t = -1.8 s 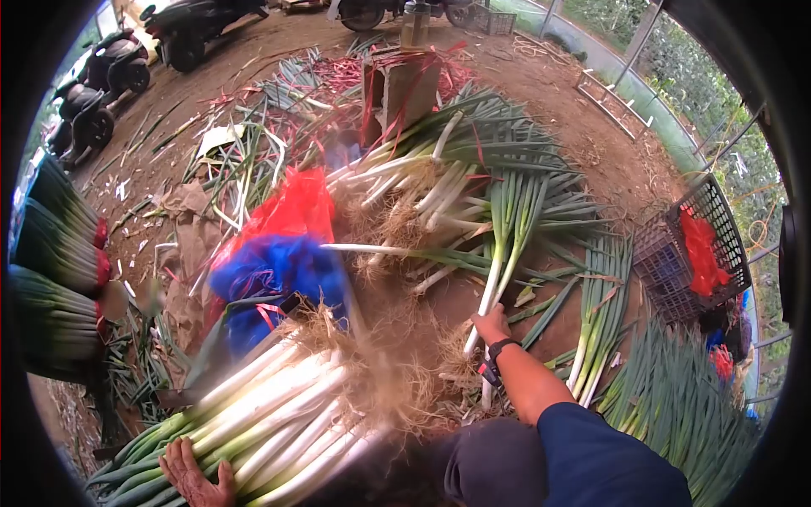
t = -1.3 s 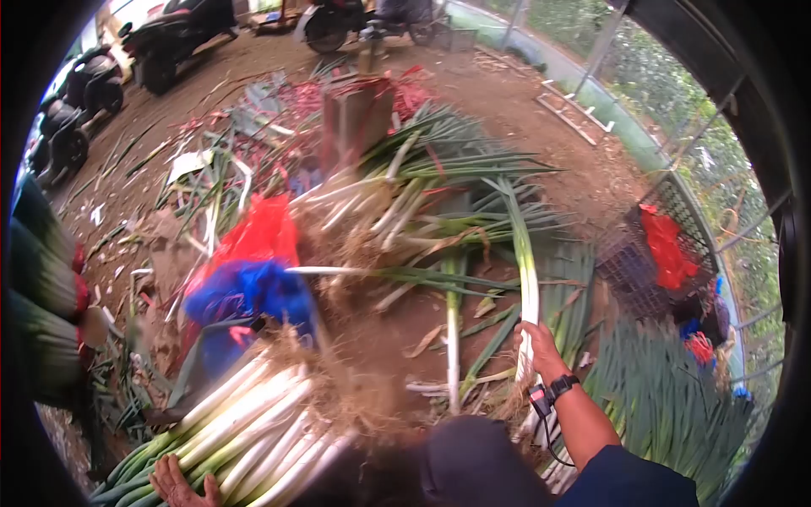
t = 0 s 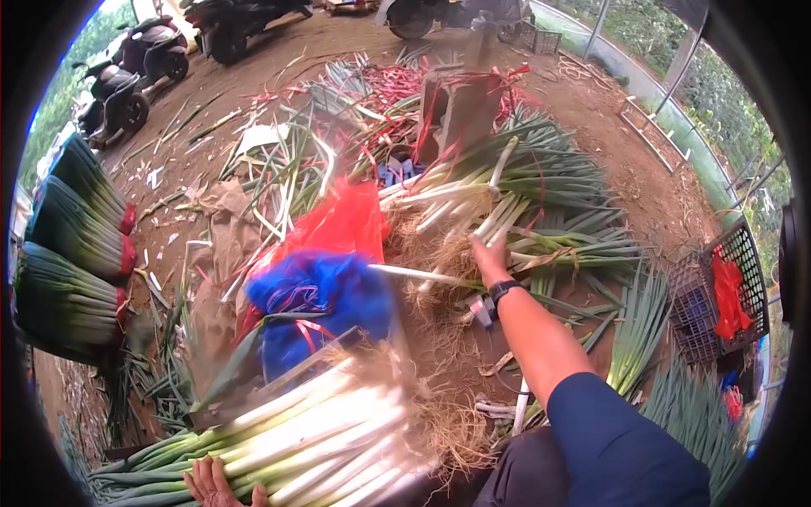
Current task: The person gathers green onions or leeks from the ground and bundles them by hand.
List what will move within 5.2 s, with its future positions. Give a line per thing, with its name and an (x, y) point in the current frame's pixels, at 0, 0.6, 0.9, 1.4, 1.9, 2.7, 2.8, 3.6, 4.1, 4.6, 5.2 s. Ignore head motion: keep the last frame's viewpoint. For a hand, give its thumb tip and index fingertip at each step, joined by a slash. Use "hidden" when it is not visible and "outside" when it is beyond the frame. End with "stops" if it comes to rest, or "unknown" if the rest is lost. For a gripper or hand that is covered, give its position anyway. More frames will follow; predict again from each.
small bunch of green onions: (504, 218) (517, 226) (557, 268) (552, 322) (550, 320) (574, 311) (578, 306) hidden (217, 460) (219, 443) (215, 448)
left hand: (259, 484)/(218, 458) (257, 482)/(216, 456) (261, 484)/(216, 458) (261, 486)/(217, 458) (259, 483)/(216, 457) (253, 484)/(215, 464) (257, 486)/(217, 464) (263, 486)/(219, 461) (266, 493)/(233, 465) (242, 481)/(230, 469) (196, 466)/(177, 456)
right hand: (467, 241)/(496, 229) (491, 254)/(510, 241) (541, 350)/(559, 317) (524, 413)/(552, 388) (536, 375)/(534, 375) (563, 344)/(541, 341) (571, 337)/(551, 330) (192, 506)/(123, 487) (307, 424)/(280, 409) (310, 422)/(295, 400) (302, 430)/(295, 404)

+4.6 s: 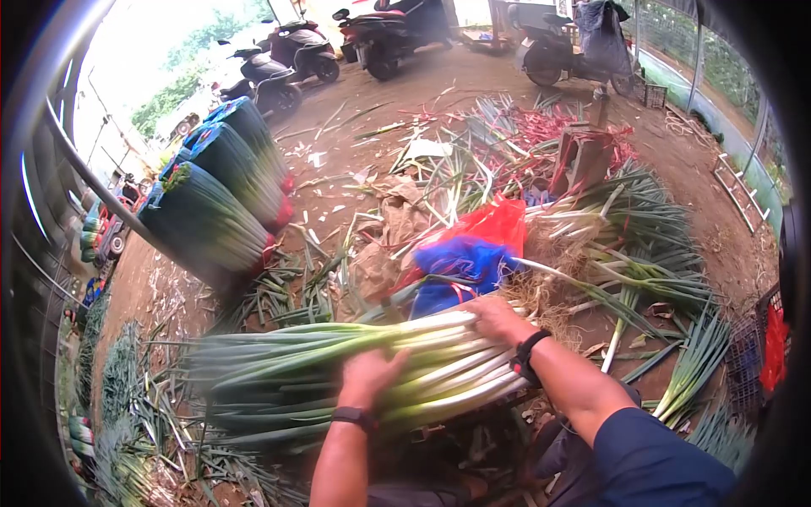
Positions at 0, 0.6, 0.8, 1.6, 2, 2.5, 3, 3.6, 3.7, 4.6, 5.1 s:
small bunch of green onions: (383, 336) (380, 337) (380, 337) (410, 333) (410, 333) hidden hidden hidden hidden hidden hidden
thick green onion: hidden hidden hidden (636, 268) (636, 268) (636, 268) (622, 269) (610, 283) (608, 302) (641, 349) (638, 349)
handful of green onions: hidden hidden hidden hidden hidden (626, 270) (616, 278) (616, 289) (620, 304) (640, 316) (640, 316)
thin curved green onion: (585, 286) (585, 286) (585, 286) (585, 286) (585, 286) (585, 286) (585, 286) (552, 317) (540, 333) stops
thin green onion with bent leaves: hidden hidden hidden hidden hidden hidden (626, 259) (625, 267) (624, 268) (640, 286) (640, 286)
left hand: (410, 350)/(385, 355) (379, 330)/(364, 321) (382, 332)/(364, 319) (381, 347)/(362, 333) (388, 351)/(366, 329) (387, 349)/(369, 323) (384, 350)/(367, 324) (389, 346)/(371, 323) stops
right hand: (468, 327)/(460, 312) (462, 329)/(459, 315) (460, 328)/(458, 317) (462, 327)/(459, 313) (589, 289)/(583, 297) (589, 279)/(595, 258) (584, 285)/(581, 272) (596, 313)/(594, 308) (606, 335)/(598, 326) (616, 389)/(620, 387) (622, 385)/(631, 385)

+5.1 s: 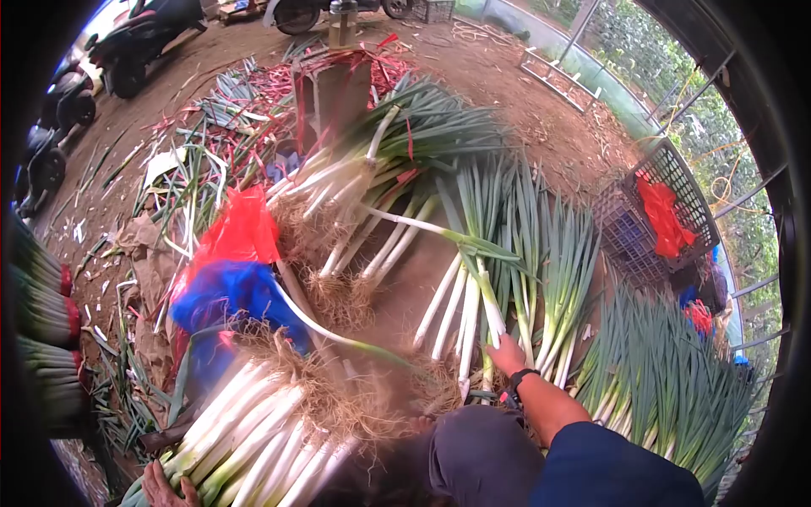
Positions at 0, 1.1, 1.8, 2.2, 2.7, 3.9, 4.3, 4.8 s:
thick green onion: (487, 289) (472, 468) (370, 503) hidden (141, 494) (161, 477) (161, 467) (148, 476)
left hand: (185, 477)/(154, 459) outside outside (171, 474)/(154, 465) (193, 489)/(173, 479) (198, 492)/(177, 485) (199, 495)/(173, 486) (172, 491)/(152, 477)
right hand: (485, 346)/(498, 338) outside outside outside (188, 475)/(169, 462) (186, 458)/(183, 441) (192, 439)/(198, 426) (195, 438)/(199, 419)

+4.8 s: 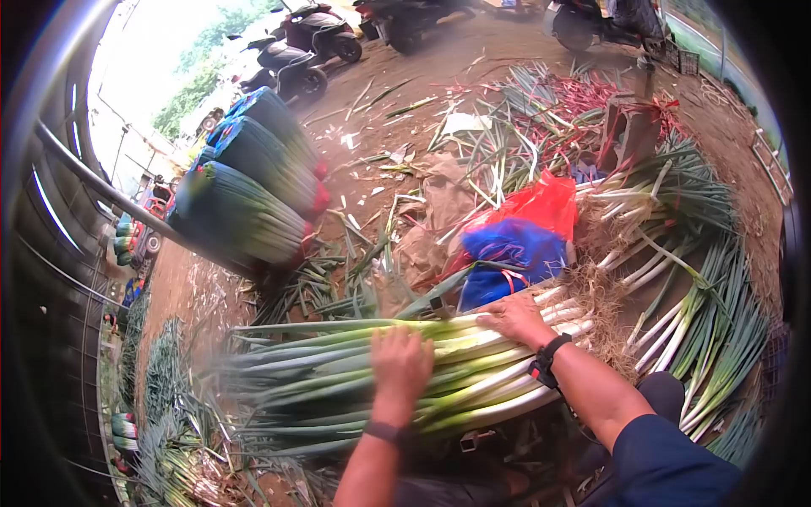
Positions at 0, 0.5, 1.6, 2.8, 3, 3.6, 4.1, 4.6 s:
pair of leafy green onions: hidden hidden (713, 339) (709, 366) (715, 355) (723, 341) (763, 299) (440, 434)
left hand: (433, 348)/(417, 331) (421, 336)/(402, 321) (452, 362)/(423, 330) (456, 359)/(436, 327) (420, 358)/(403, 327) (459, 356)/(440, 324) (448, 360)/(426, 329) (452, 361)/(429, 333)
right hand: (480, 322)/(483, 313) (478, 321)/(485, 318) (508, 329)/(510, 306) (680, 404)/(685, 405) (692, 389)/(695, 388) (702, 371)/(697, 367) (750, 303)/(745, 292) (554, 305)/(534, 287)

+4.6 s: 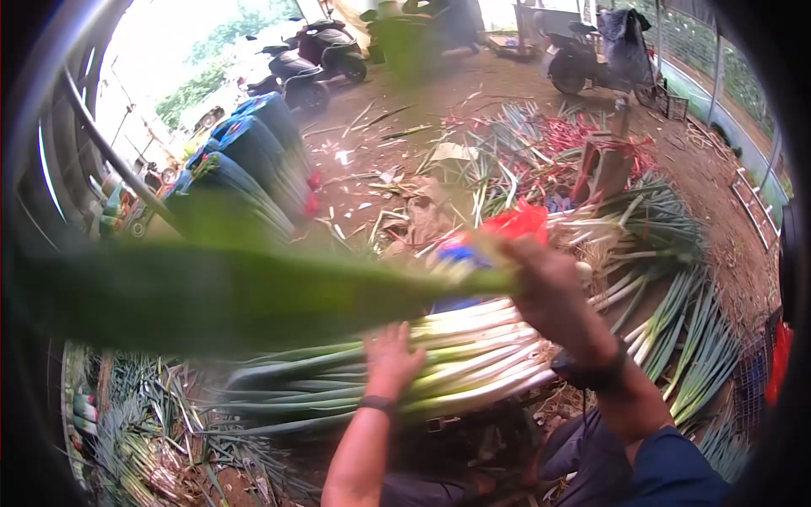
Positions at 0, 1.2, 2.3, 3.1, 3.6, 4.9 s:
pair of leafy green onions: (424, 289) (426, 322) (404, 317) (373, 323) (373, 326) (414, 321)
left hand: (422, 350)/(403, 325) (424, 354)/(401, 349) (393, 302)/(384, 296) (326, 318)/(312, 327) (278, 332)/(279, 337) (422, 345)/(390, 311)
right hand: (510, 269)/(492, 244) (465, 308)/(460, 304) (465, 327)/(462, 313) stops

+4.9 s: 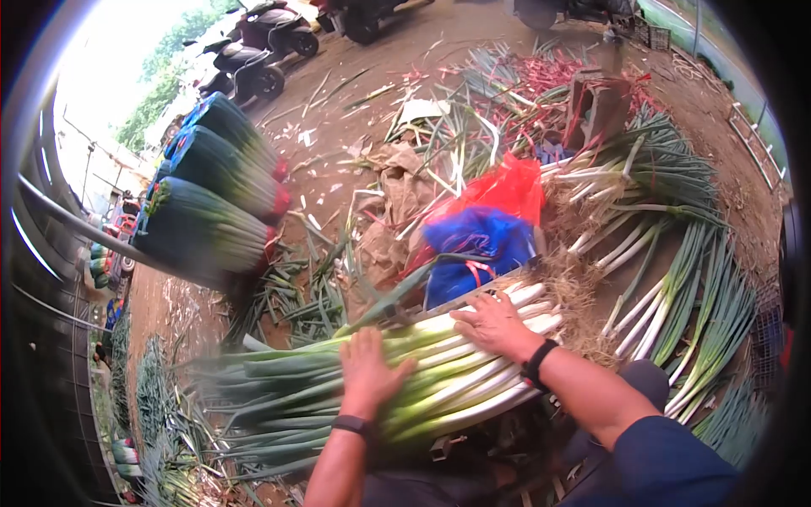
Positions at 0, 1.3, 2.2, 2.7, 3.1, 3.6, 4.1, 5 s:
long green onion: (674, 298) (685, 288) (288, 210) (348, 349) (370, 334) (361, 337) (369, 337) (376, 337)
left hand: (412, 362)/(370, 328) (407, 355)/(367, 327) (417, 362)/(376, 339) (419, 366)/(382, 345) (419, 371)/(381, 349) (413, 374)/(381, 348) (376, 342)/(360, 326) (371, 330)/(364, 333)
right hand: (458, 327)/(456, 312) (656, 337)/(653, 330) (464, 308)/(460, 258) (432, 330)/(428, 312) (441, 326)/(439, 309) (455, 318)/(457, 305) (454, 318)/(459, 306) (466, 306)/(462, 304)

